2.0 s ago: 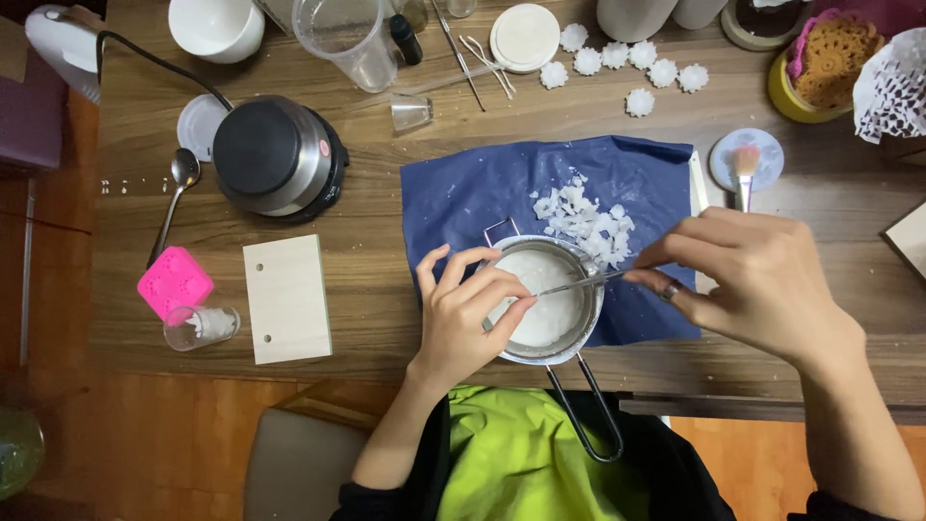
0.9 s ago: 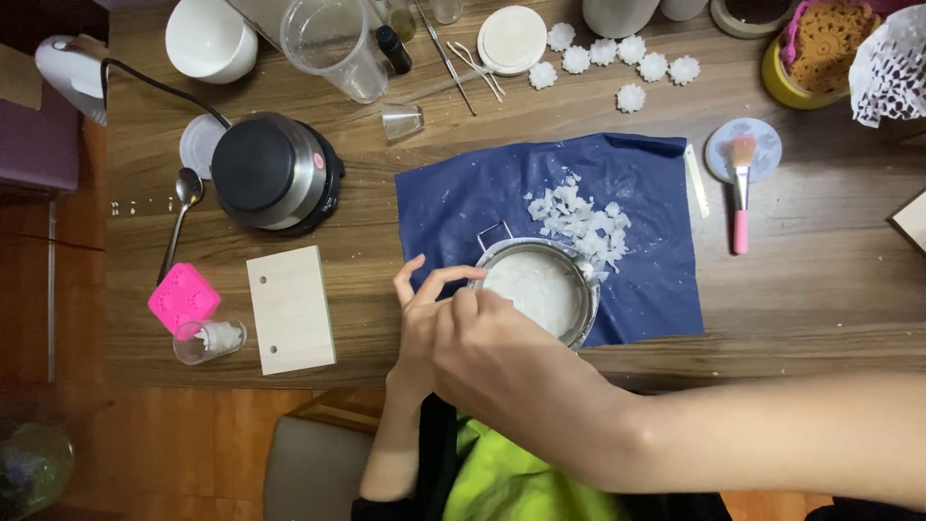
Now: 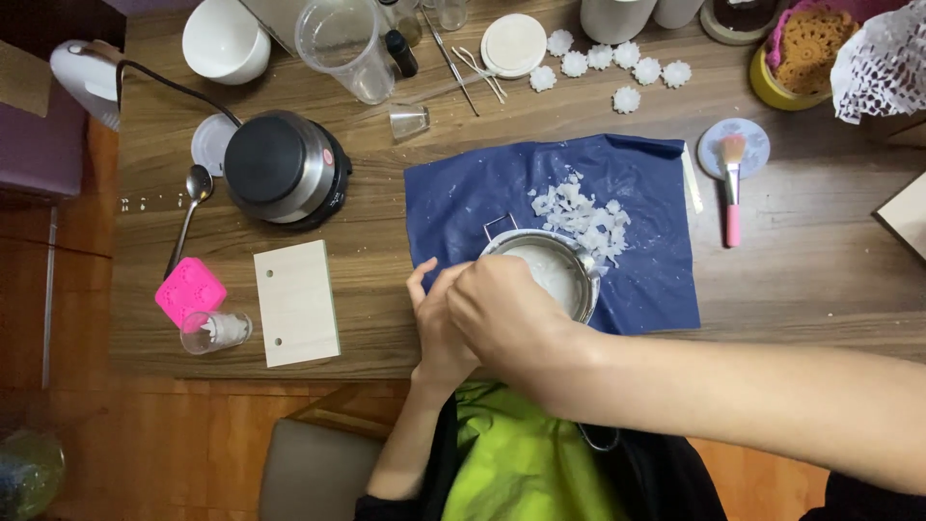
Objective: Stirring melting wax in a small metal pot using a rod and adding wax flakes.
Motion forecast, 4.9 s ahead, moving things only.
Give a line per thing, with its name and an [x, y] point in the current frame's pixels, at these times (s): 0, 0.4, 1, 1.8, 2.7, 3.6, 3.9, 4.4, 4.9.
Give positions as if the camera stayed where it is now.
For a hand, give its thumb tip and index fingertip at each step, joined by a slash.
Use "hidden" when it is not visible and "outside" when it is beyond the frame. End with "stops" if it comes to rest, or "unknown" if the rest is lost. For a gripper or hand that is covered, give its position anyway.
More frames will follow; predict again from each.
left hand: [513, 310]/[493, 300] [494, 291]/[476, 291] [490, 290]/[477, 301] [488, 294]/[468, 290] [496, 288]/[475, 288] [502, 299]/[501, 279] [496, 287]/[485, 287] [496, 278]/[482, 283] [486, 288]/[501, 265]
right hand: [492, 307]/[488, 323] [484, 306]/[493, 324] [476, 307]/[498, 309] [469, 311]/[503, 311] [466, 306]/[493, 295] [479, 305]/[487, 274] [499, 301]/[510, 282] [488, 295]/[496, 280] [507, 259]/[512, 259]

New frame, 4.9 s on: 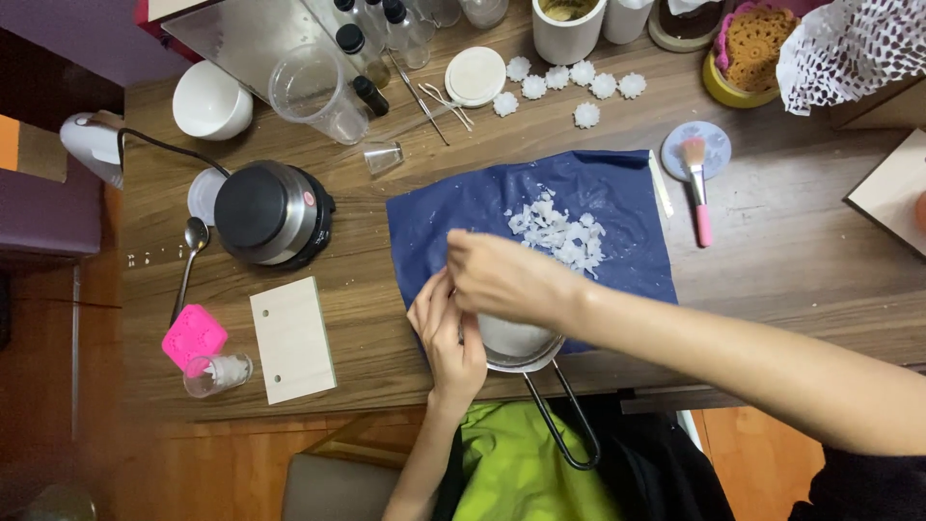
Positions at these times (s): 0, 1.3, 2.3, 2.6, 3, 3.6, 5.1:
thin metal stirring rod: hidden [500, 274] [494, 272] [489, 308] [486, 321] hidden [499, 303]
left hand: [462, 307]/[474, 283] [495, 300]/[493, 312] [458, 287]/[469, 282] [485, 310]/[480, 299] [479, 314]/[480, 323] [502, 328]/[483, 319] [466, 318]/[467, 278]
right hand: [478, 278]/[484, 277] [506, 247]/[528, 237] [496, 301]/[485, 293] [464, 333]/[481, 314] [469, 352]/[487, 329] [452, 337]/[485, 317] [504, 280]/[509, 279]

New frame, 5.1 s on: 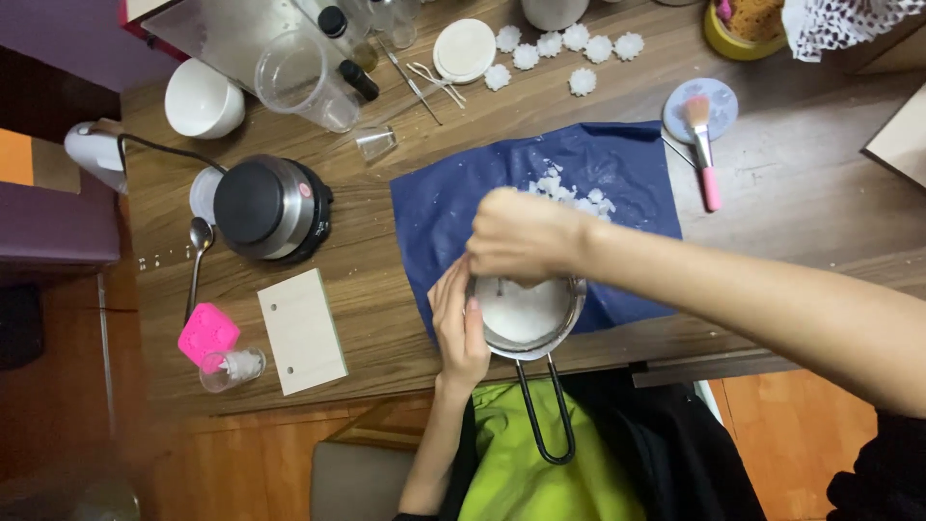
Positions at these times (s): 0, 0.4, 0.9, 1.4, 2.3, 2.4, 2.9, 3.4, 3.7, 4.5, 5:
small metal pot with black handle: [524, 298] [524, 294] [524, 292] [521, 290] [521, 293] [519, 293] [522, 294] [523, 288] [525, 288] [506, 291] [489, 293]
thin metal stirring rod: [501, 284] [507, 269] [504, 280] [483, 281] [504, 269] [502, 270] [505, 271] [531, 266] [555, 247] [539, 289] [561, 292]
left hand: [468, 301]/[467, 260] [477, 295]/[477, 253] [471, 280]/[480, 261] [455, 275]/[480, 267] [460, 285]/[482, 246] [456, 283]/[477, 245] [487, 295]/[486, 265] [501, 291]/[508, 311] [513, 280]/[509, 284] [527, 302]/[522, 279] [496, 300]/[507, 306]
right hand: [505, 260]/[509, 258] [533, 256]/[538, 225] [526, 253]/[535, 255] [471, 309]/[488, 279] [504, 258]/[523, 223] [503, 257]/[523, 220] [531, 262]/[547, 223] [523, 260]/[598, 230] [562, 230]/[594, 233] [556, 299]/[601, 322] [574, 293]/[591, 280]

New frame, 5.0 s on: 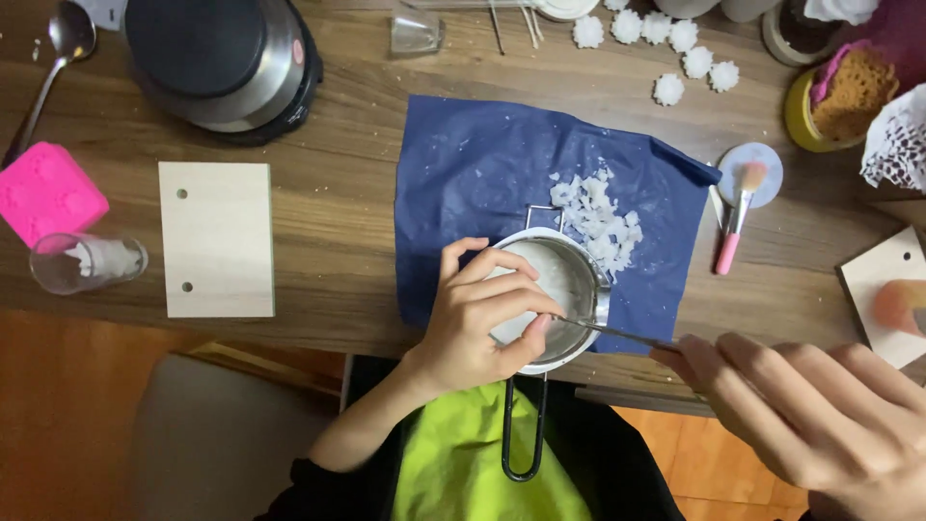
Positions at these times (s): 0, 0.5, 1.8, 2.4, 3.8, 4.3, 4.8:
thin metal stirring rod: [651, 342] [647, 342] [604, 328] [584, 315] [572, 307] [579, 294] [551, 334]
left hand: [547, 312]/[557, 322] [548, 319]/[541, 331] [544, 276]/[513, 294] [514, 265]/[529, 217] [526, 266]/[537, 209] [520, 261]/[533, 212] [503, 257]/[521, 218]
right hand: [668, 349]/[703, 347] [649, 343]/[690, 335] [638, 338]/[629, 334] [641, 327]/[609, 316] [602, 303]/[586, 324] [602, 309]/[601, 302] [562, 328]/[579, 371]

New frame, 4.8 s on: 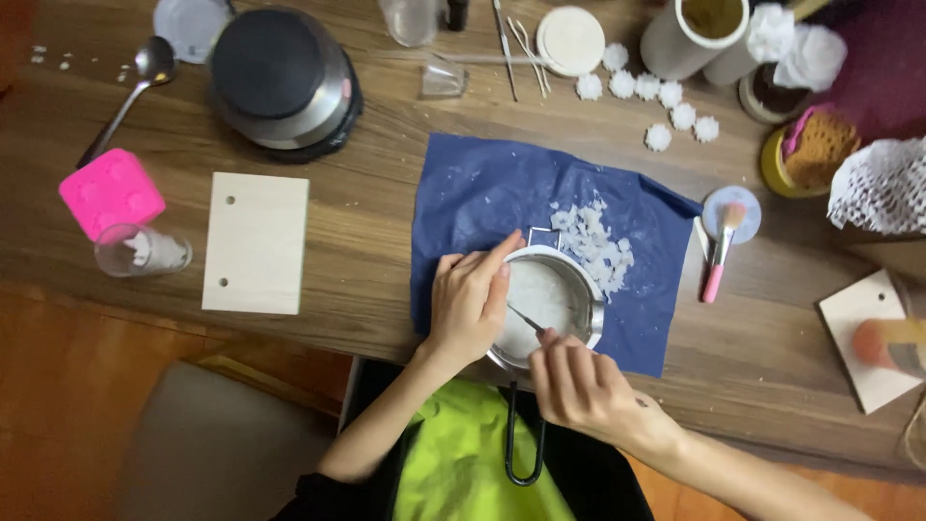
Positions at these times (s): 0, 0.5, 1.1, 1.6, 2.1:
small metal pot with black handle: [538, 308] [509, 326] [516, 333] [537, 318] [546, 321]
thin metal stirring rod: [544, 333] [569, 331] [572, 329] [569, 332] [553, 328]
left hand: [505, 267]/[522, 234] [471, 310]/[470, 240] [474, 310]/[480, 250] [488, 297]/[488, 245] [513, 311]/[495, 255]
right hand: [554, 326]/[567, 368] [613, 355]/[580, 330] [613, 347]/[579, 320] [598, 358]/[583, 328] [576, 350]/[572, 344]

